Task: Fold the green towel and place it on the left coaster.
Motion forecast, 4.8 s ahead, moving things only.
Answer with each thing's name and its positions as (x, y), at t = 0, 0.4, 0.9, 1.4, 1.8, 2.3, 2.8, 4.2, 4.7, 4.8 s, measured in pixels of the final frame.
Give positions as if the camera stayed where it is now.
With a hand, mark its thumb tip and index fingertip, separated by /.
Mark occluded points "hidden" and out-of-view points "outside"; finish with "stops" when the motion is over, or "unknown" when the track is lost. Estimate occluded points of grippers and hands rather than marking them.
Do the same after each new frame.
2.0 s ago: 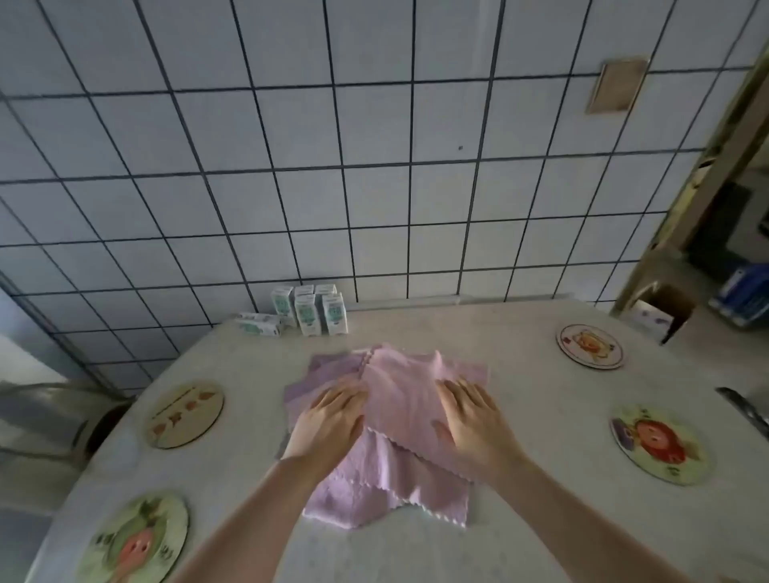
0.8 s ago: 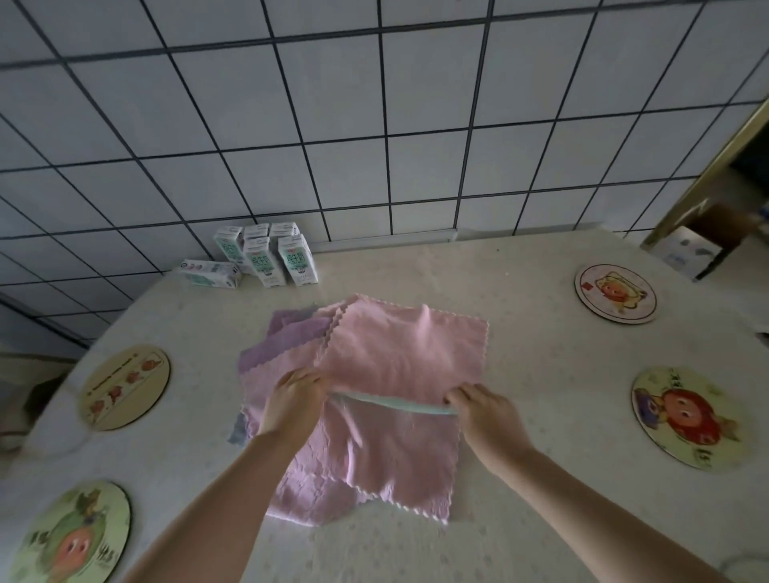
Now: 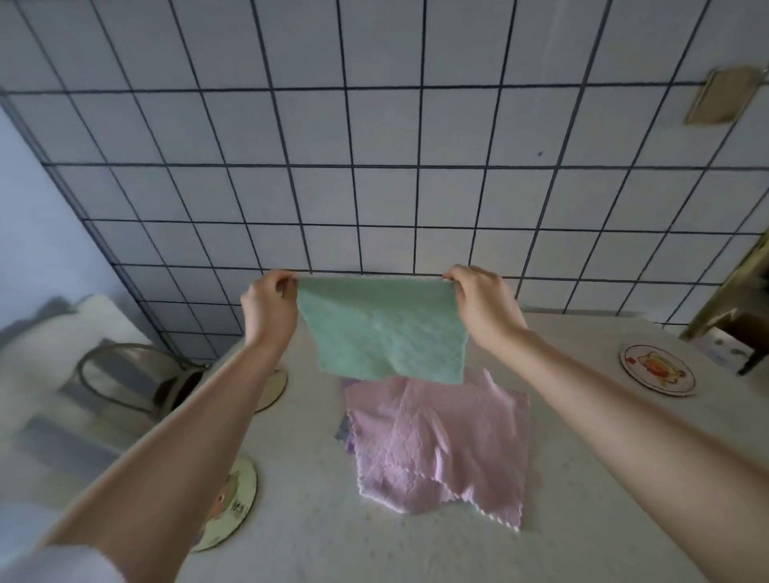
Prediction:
green and pink towel: (384, 327) (244, 413) outside outside outside outside outside outside outside outside
left hand: (287, 278)/(298, 277) (120, 394)/(133, 383) outside outside outside (179, 569)/(179, 568) (185, 550)/(182, 561) outside outside outside
right hand: (468, 285)/(447, 280) (341, 384)/(321, 375) outside outside outside/(341, 579) (350, 540)/(352, 541) (352, 531)/(361, 542) outside outside outside

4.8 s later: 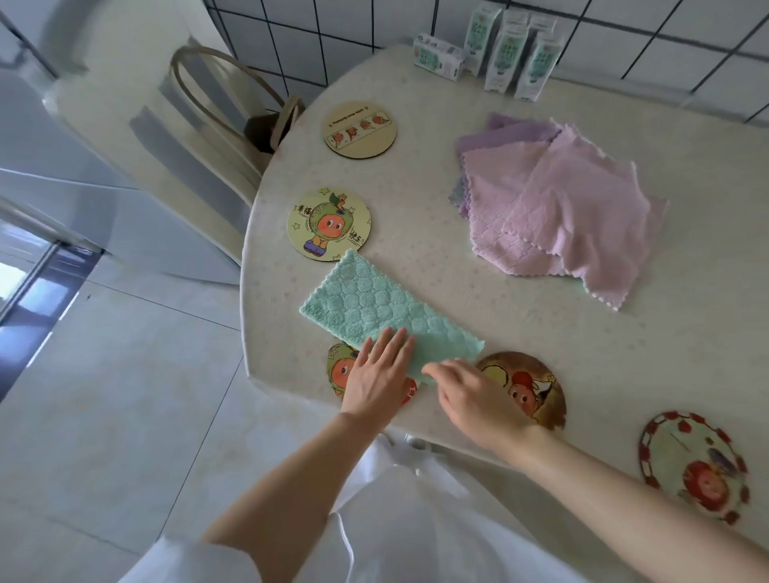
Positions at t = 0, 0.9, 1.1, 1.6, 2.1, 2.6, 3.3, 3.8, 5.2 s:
green and pink towel: (387, 319) (383, 360) (367, 336) (365, 330) (365, 333) (365, 332) (360, 227) (365, 109) (362, 122)
left hand: (404, 386)/(406, 343) (366, 415)/(385, 379) (355, 370)/(357, 383) (336, 339)/(343, 344) (332, 352)/(314, 355) (354, 351)/(343, 354) (340, 227)/(344, 226) (337, 113)/(338, 112) (391, 172)/(389, 165)
right hand: (445, 389)/(428, 370) (456, 378)/(418, 369) (417, 353)/(411, 350) (394, 313)/(417, 322) (392, 313)/(411, 313) (383, 348)/(401, 309) (393, 235)/(387, 233) (392, 108)/(394, 100) (472, 187)/(473, 180)

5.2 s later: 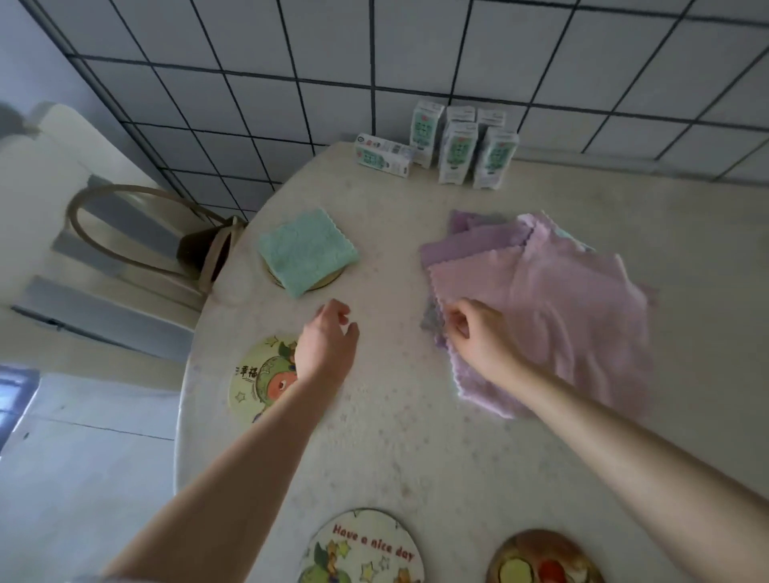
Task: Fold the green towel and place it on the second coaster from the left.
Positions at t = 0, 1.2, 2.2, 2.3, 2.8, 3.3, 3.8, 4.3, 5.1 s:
green and pink towel: (579, 313) (571, 318) (506, 224) (464, 232) (357, 404) (383, 509) (384, 500) (385, 470) (383, 468)
left hand: (351, 321)/(347, 310) (507, 354)/(531, 351) (453, 195)/(460, 176) (395, 213)/(401, 192) (249, 517)/(256, 494) outside (272, 559)/(271, 561) (274, 476)/(275, 476) (262, 463)/(264, 466)
right hand: (450, 326)/(450, 316) (626, 430)/(623, 413) (666, 203)/(644, 207) (618, 210)/(600, 214) (473, 462)/(449, 455) outside (487, 495)/(492, 507) (471, 431)/(465, 424) (464, 421)/(471, 421)

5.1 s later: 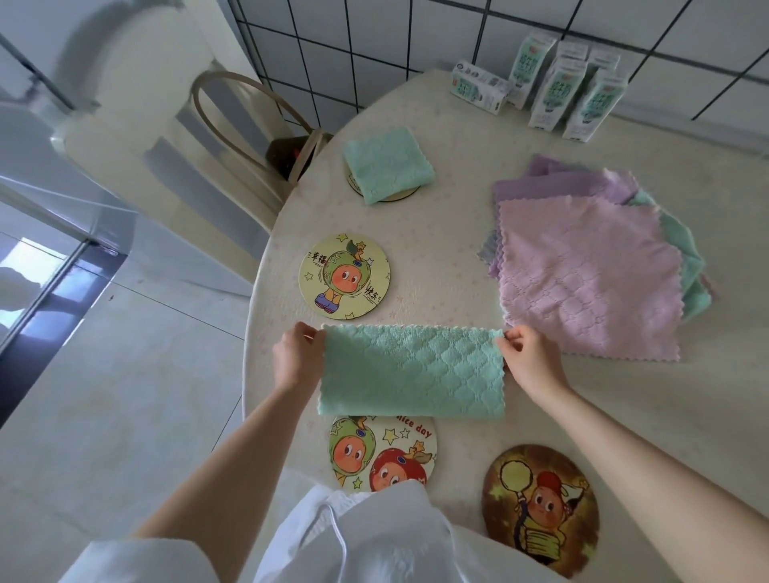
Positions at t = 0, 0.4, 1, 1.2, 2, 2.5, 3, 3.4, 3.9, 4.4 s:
green and pink towel: (412, 370) (411, 369) (412, 375) (412, 374) (408, 394) (411, 426) (412, 434) (400, 404) (398, 402) (399, 394)
left hand: (318, 329)/(317, 334) (403, 417)/(410, 382) (357, 450)/(350, 402) (353, 450)/(345, 403) (409, 463)/(413, 408) (425, 503)/(444, 463) (405, 499)/(428, 471) (371, 403)/(380, 420) (357, 389)/(355, 400) (340, 372)/(337, 374)
right hand: (499, 339)/(505, 342) (465, 424)/(440, 385) (498, 454)/(475, 423) (498, 446)/(476, 426) (466, 469)/(445, 461) (473, 474)/(455, 465) (503, 464)/(449, 443) (438, 388)/(436, 397) (413, 368)/(426, 367) (418, 348)/(424, 350)

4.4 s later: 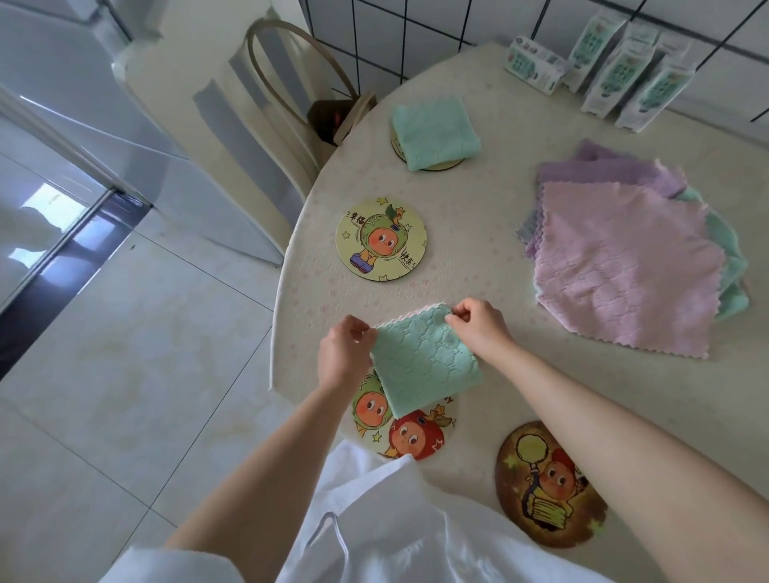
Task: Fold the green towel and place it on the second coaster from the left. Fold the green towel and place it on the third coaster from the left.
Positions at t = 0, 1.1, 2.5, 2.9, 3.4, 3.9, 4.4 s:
green and pink towel: (424, 358) (433, 360) (380, 239) stops
green and pink towel: (626, 267) (626, 267) (626, 267) (626, 267) (626, 267) (629, 256) (635, 247)
left hand: (370, 330)/(366, 331) (406, 340)/(400, 337) (335, 219)/(334, 212) (405, 248)/(413, 233) (574, 349)/(589, 337) (590, 313)/(588, 314) (576, 247)/(574, 248)
right hand: (449, 315)/(453, 319) (471, 378)/(482, 357) (440, 261)/(438, 256) (534, 319)/(528, 309) (657, 370)/(661, 358) (624, 355)/(641, 336) (737, 273)/(727, 268)

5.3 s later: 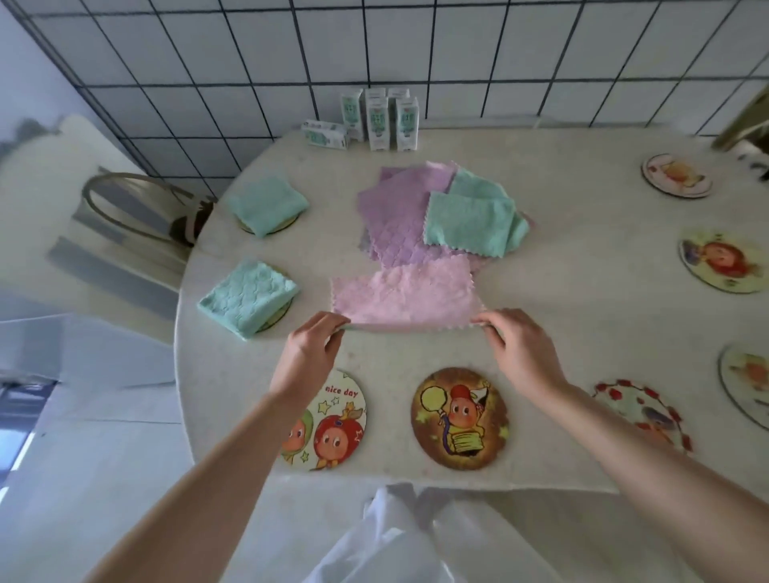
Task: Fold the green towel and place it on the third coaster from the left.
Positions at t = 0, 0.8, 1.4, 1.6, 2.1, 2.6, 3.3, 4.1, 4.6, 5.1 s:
green and pink towel: (406, 297) (404, 385) (405, 373) (405, 371) (405, 367) (404, 363) (403, 366) (412, 375) (430, 407) (401, 391)
left hand: (341, 333)/(347, 320) (324, 404)/(327, 396) (331, 340)/(328, 340) (331, 337)/(329, 340) (319, 331)/(316, 335) (395, 426)/(391, 382) (340, 435)/(319, 394) (461, 410)/(450, 383) (471, 451)/(467, 414) (396, 411)/(402, 409)
right hand: (488, 330)/(478, 319) (491, 404)/(493, 403) (478, 338)/(480, 339) (479, 336)/(481, 340) (479, 331)/(487, 334) (436, 423)/(420, 393) (505, 436)/(475, 405) (485, 415)/(476, 415) (508, 392)/(458, 404) (433, 371)/(445, 375)

